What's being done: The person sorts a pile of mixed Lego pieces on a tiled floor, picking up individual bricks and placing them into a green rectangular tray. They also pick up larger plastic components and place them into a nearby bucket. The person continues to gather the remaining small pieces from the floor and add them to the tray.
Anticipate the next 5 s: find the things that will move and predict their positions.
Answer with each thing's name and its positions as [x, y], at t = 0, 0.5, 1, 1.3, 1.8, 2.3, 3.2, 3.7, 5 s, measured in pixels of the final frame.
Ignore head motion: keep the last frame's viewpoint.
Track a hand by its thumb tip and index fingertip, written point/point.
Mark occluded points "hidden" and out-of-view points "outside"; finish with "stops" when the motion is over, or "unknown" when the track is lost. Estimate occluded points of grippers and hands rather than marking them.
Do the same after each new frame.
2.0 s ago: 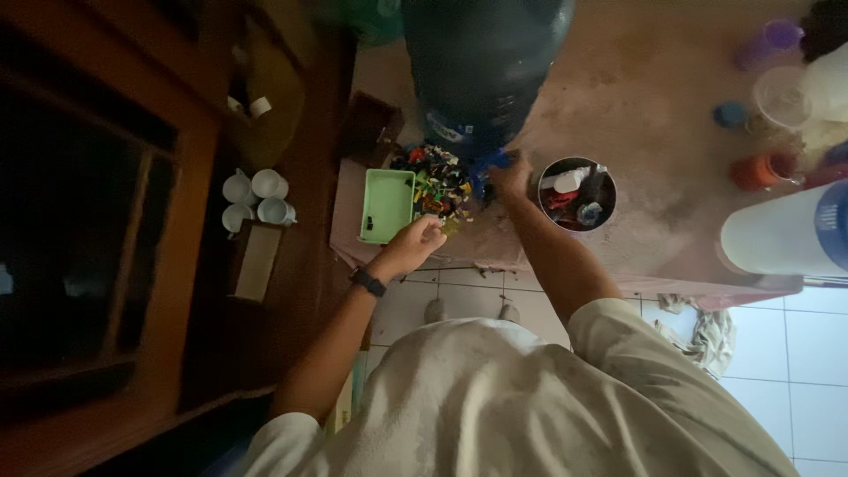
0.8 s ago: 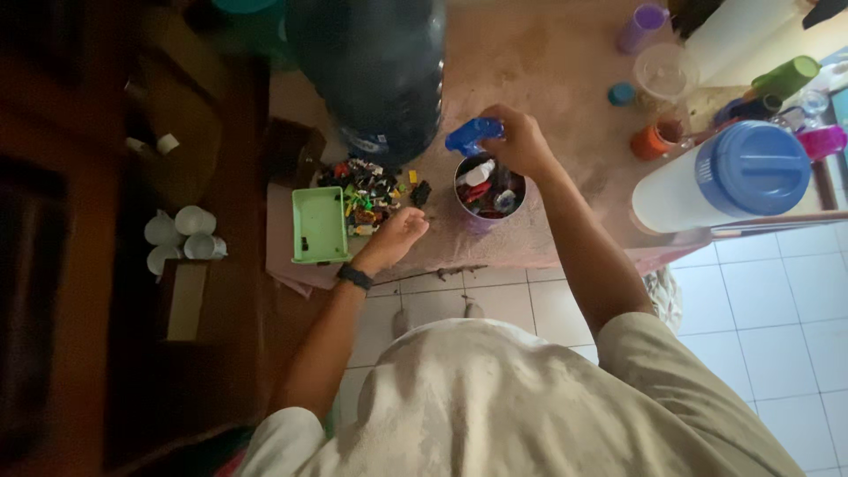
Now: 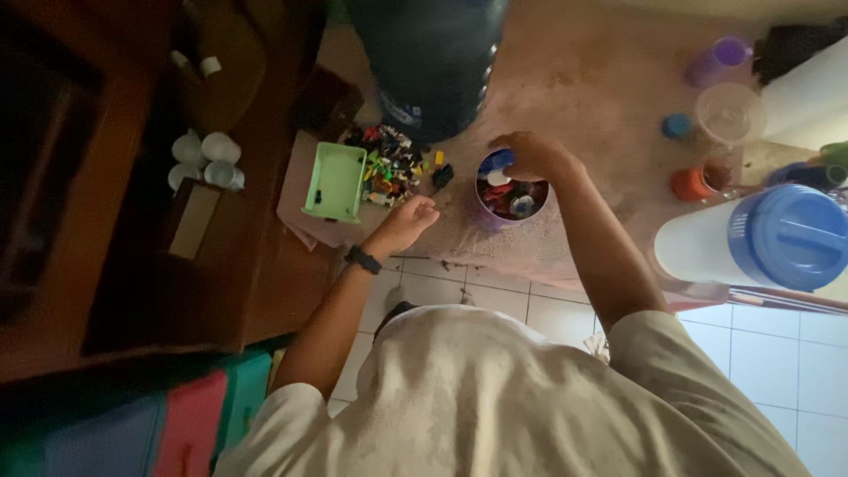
black plastic toy piece: [443, 175] hidden hidden hidden [408, 165] [496, 155] [512, 214] hidden hidden
left hand: [436, 214]/[432, 206] [403, 208]/[400, 199] [383, 205]/[382, 204] [382, 204]/[380, 200] [391, 201]/[386, 190] [430, 197]/[428, 187] [443, 215]/[440, 203] [409, 213]/[404, 205] [355, 207]/[354, 199]
right hand: [511, 176]/[488, 148] [426, 183]/[420, 159] [433, 189]/[439, 175] [424, 188]/[434, 177] [403, 176]/[420, 171] [487, 165]/[503, 148] [509, 229]/[516, 203] [447, 223]/[449, 196] [397, 204]/[387, 184]

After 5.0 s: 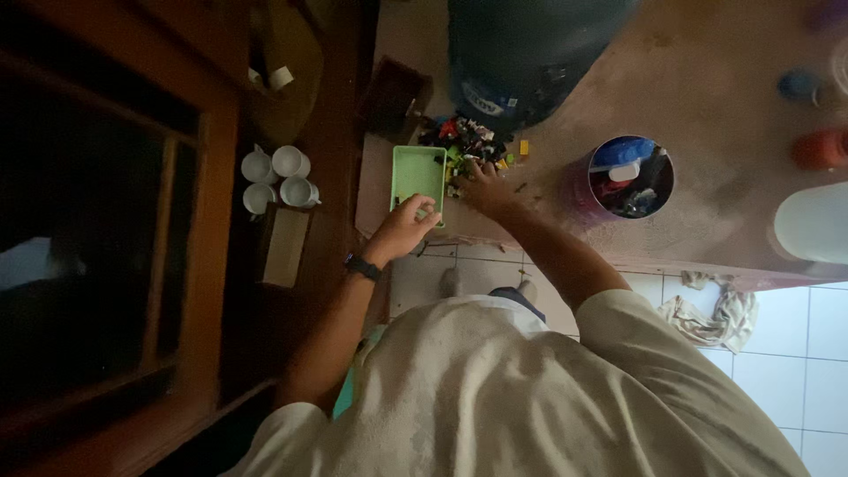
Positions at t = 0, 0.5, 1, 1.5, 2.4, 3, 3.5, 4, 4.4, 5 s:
green Lego piece: hidden hidden hidden [471, 159] [435, 170] [399, 196] stops
left hand: [437, 216]/[431, 204] [436, 219]/[430, 206] [435, 220]/[428, 208] [436, 220]/[431, 211] [417, 219]/[411, 210] [415, 225]/[411, 215] [424, 226]/[419, 214] stops
right hand: [466, 197]/[454, 177] [472, 198]/[461, 174] [466, 190]/[459, 168] [472, 178]/[467, 164] [440, 174]/[437, 172] [448, 172]/[449, 148] [475, 191]/[472, 163] [474, 180]/[471, 156] [474, 174]/[470, 159] [469, 174]/[470, 153]

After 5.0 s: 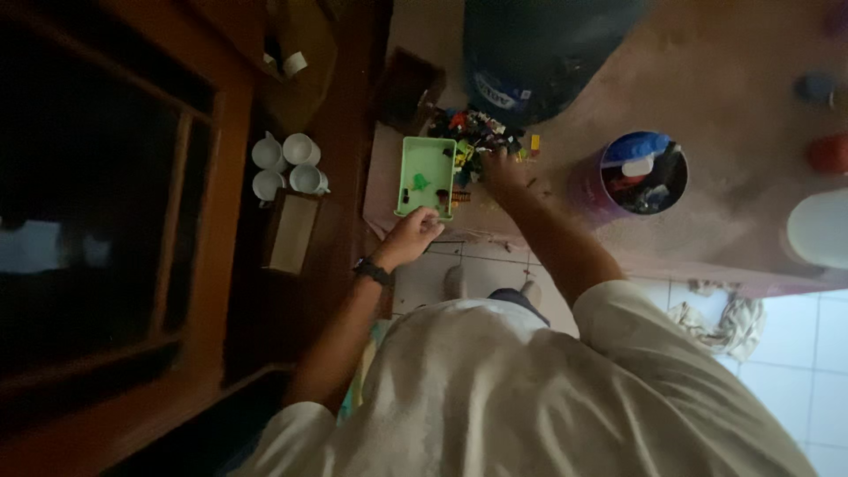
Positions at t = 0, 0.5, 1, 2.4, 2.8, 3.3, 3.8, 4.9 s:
grey plastic toy piece: hidden hidden [483, 161] [639, 241] [628, 244] [634, 229] [619, 230] [605, 192]
left hand: [441, 227]/[437, 216] [444, 227]/[438, 218] [449, 226]/[441, 215] [518, 235]/[508, 221] [519, 245]/[511, 232] [502, 240]/[496, 227] [485, 235]/[481, 220] [448, 233]/[443, 222]
right hand: [484, 172]/[486, 152] [492, 186]/[492, 162] [480, 179]/[479, 164] [596, 226]/[596, 205] [587, 230]/[596, 212] [610, 211]/[614, 195] [602, 219]/[612, 191] [489, 174]/[493, 154]

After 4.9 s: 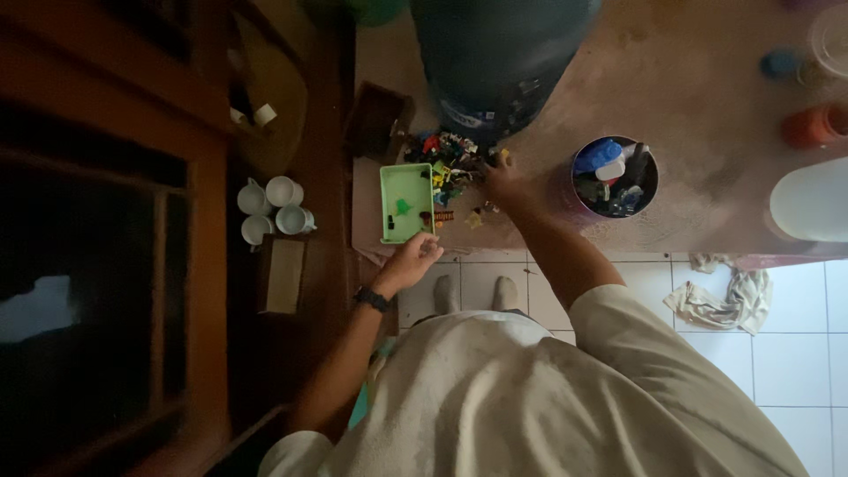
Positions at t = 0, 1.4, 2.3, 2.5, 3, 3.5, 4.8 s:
handful of yellow, orange and black Lego pieces: [485, 172] [409, 192] [406, 218] [406, 218] [406, 218] [406, 218] hidden
handful of mixed dark Lego pieces: hidden hidden hidden hidden [426, 163] [440, 161] [402, 203]
left hand: [440, 250]/[435, 240] [408, 243]/[403, 233] [412, 256]/[409, 250] stops
right hand: [475, 185]/[477, 164] [417, 201]/[415, 197] [446, 191]/[436, 163] [448, 192]/[432, 163] [444, 188]/[434, 159] [445, 178]/[439, 152] [405, 213]/[404, 192]

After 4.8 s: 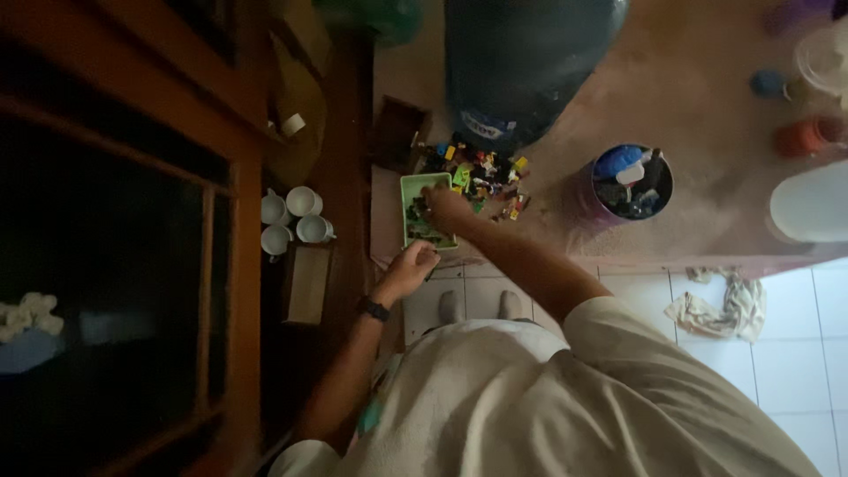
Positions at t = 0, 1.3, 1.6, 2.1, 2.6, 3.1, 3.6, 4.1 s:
handful of assorted Lego pieces: hidden [445, 151] [459, 152] [433, 206] stops
left hand: [438, 258]/[433, 249] [432, 245]/[430, 240] [429, 236]/[426, 231] [413, 235]/[400, 228] [422, 232]/[402, 216] [455, 237]/[437, 217] [457, 248]/[437, 230] [467, 256]/[452, 235]
right hand: [427, 213]/[424, 194] [447, 162]/[446, 148] [460, 166]/[457, 152] [447, 230]/[433, 211] [515, 204]/[528, 176] [496, 207]/[505, 178] [464, 197]/[443, 161] [465, 194]/[438, 161]

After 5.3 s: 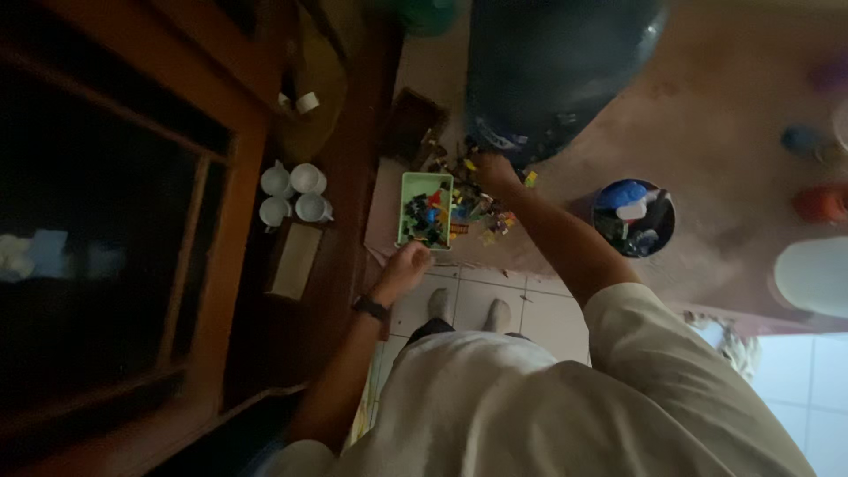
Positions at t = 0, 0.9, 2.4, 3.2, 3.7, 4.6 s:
handful of yellow and lime Lego pieces: [474, 166] [421, 218] stops
handful of small multicoloured Lego pieces: hidden hidden [490, 192] [493, 186] [437, 202] [435, 208]
left hand: [436, 257]/[428, 258] [437, 247]/[434, 240] [458, 266]/[452, 259] [451, 261]/[444, 254] [433, 253]/[429, 244] [443, 256]/[441, 248]
right hand: [471, 175]/[471, 162] [476, 211]/[480, 182] [492, 216]/[481, 185] [488, 204]/[480, 177] [447, 210]/[430, 194] [530, 229]/[538, 213]

